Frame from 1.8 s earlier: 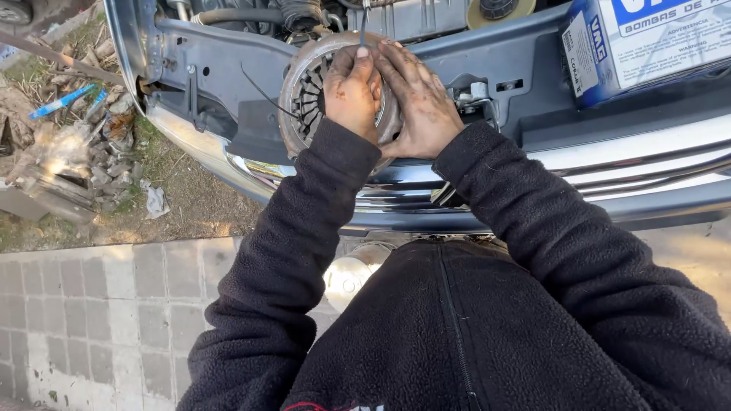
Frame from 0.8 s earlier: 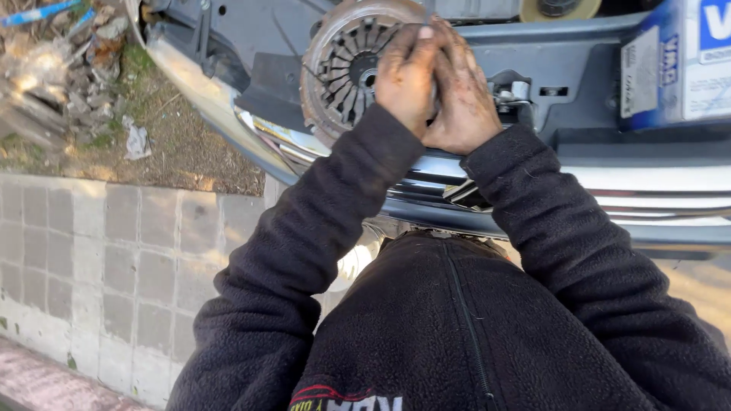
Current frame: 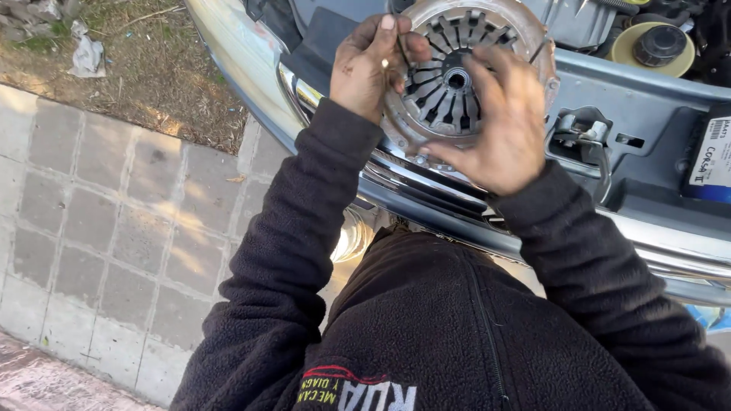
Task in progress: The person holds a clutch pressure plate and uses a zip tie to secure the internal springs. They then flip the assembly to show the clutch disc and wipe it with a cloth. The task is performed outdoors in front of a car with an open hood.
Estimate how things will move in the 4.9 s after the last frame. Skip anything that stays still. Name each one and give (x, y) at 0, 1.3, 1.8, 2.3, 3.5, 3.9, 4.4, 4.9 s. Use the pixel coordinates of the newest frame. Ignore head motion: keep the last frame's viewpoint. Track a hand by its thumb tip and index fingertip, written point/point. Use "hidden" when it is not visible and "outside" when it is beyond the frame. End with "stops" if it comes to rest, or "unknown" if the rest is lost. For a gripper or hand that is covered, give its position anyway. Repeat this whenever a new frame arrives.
round metal clutch pressure plate and disc assembly: (466, 78) (477, 95) (543, 59) (542, 180) (514, 215) stops
left hand: (386, 23)/(400, 22) (416, 54)/(412, 61) (400, 37)/(409, 7) (284, 84)/(404, 125) (422, 173)/(438, 133) (417, 164)/(431, 130) (409, 168)/(425, 131) (415, 173)/(429, 139)
right hand: (431, 146)/(486, 57) (559, 98)/(554, 90) outside/(656, 43) (706, 255)/outside (633, 233)/(648, 184) (628, 218)/(635, 172) (635, 226)/(634, 175) (618, 224)/(624, 188)

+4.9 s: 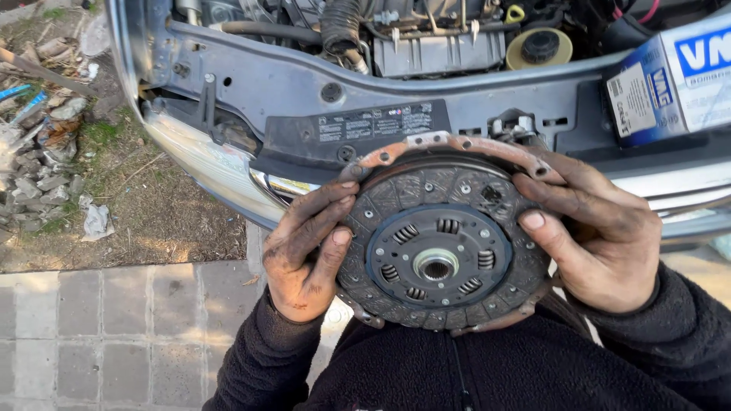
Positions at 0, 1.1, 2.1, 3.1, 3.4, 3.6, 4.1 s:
round metal clutch pressure plate and disc assembly: (440, 240) (441, 236) (433, 242) (425, 246) (452, 240) (452, 239) (461, 227)
left hand: (347, 230)/(350, 200) (361, 199)/(368, 176) (369, 201)/(377, 176) (361, 252)/(346, 185) (367, 250)/(355, 184) (373, 244)/(363, 185) (368, 224)/(358, 185)
right hand: (530, 217)/(522, 186) (510, 185)/(503, 164) (477, 221)/(460, 157) (520, 226)/(501, 184) (571, 243)/(572, 158) (559, 267)/(555, 166) (570, 254)/(555, 155)

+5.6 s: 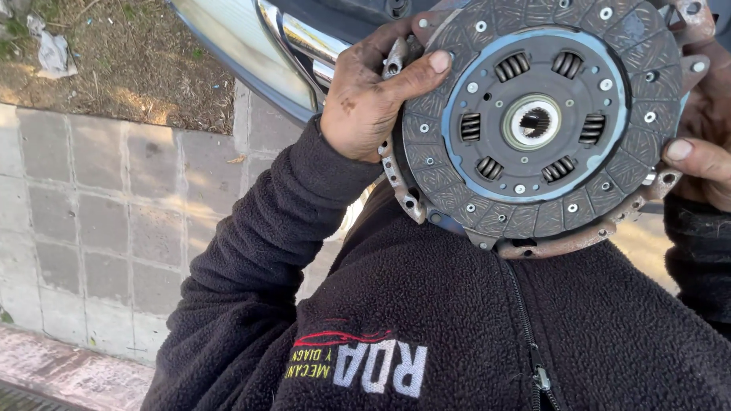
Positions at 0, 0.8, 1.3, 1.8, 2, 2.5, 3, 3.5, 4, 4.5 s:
round metal clutch pressure plate and disc assembly: (537, 116) (546, 123) (536, 119) (538, 122) (527, 115) (509, 125) (544, 176) (560, 202) (696, 307) outside
left hand: (439, 68)/(439, 21) (414, 137)/(430, 20) (405, 135)/(428, 21) (409, 132)/(429, 25) (402, 122)/(418, 21) (448, 92)/(455, 24) (504, 122)/(508, 74) (539, 146)/(538, 93) (703, 271)/(673, 200) (633, 332)/(660, 291)
right hand: (647, 145)/(679, 23) (638, 182)/(722, 4) (628, 187)/(715, 6) (631, 103)/outside (609, 100)/(636, 3) (584, 117)/(606, 22) (621, 167)/(643, 111) (638, 221)/(654, 182) unknown

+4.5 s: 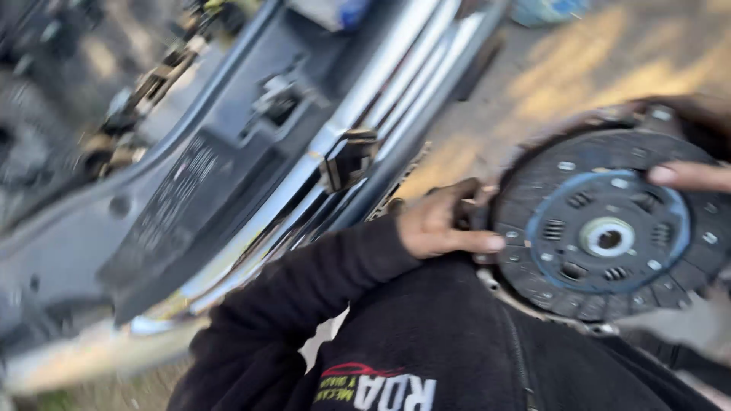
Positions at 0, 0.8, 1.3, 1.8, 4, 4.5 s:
round metal clutch pressure plate and disc assembly: (608, 224) (588, 289) (607, 324) (602, 251) hidden hidden
pale yellow cloth: hidden hidden hidden hidden (136, 259) (267, 258)
left hand: (496, 248)/(496, 192) (454, 228)/(456, 205) (452, 215)/(449, 201) (421, 176)/(409, 162) (142, 305)/(144, 290) (258, 269)/(246, 251)
right hand: (675, 180)/(663, 113) (636, 242)/(629, 180) (674, 292)/(696, 227) (653, 208)/(655, 144) unknown

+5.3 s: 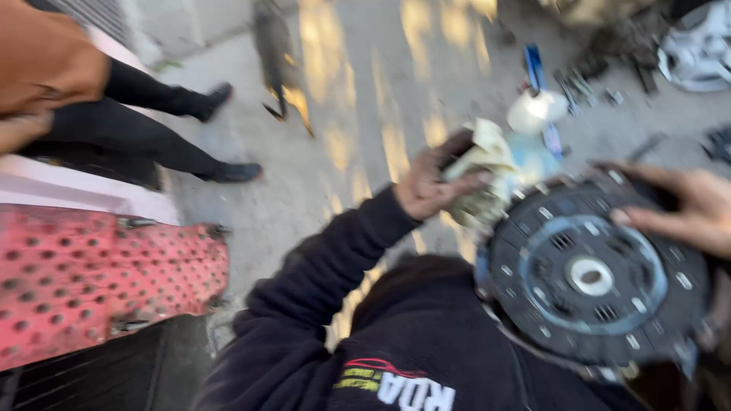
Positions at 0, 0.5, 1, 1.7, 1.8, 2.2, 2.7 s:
round metal clutch pressure plate and disc assembly: (592, 272) (527, 208) (524, 205) (514, 207) (506, 208) (496, 202) (495, 213)
pale yellow cloth: (482, 171) (478, 129) (467, 136) (466, 140) (458, 148) (431, 142) (434, 149)
left hand: (488, 182)/(491, 144) (481, 166)/(511, 130) (465, 163)/(483, 143) (450, 165)/(467, 144) (440, 158)/(457, 143) (431, 172)/(447, 154) (427, 181)/(435, 156)
right hand: (610, 222)/(599, 171) (532, 157)/(516, 107) (525, 151)/(500, 100) (512, 152)/(488, 108) (504, 161)/(492, 113) (482, 155)/(467, 109) (473, 167)/(454, 129)

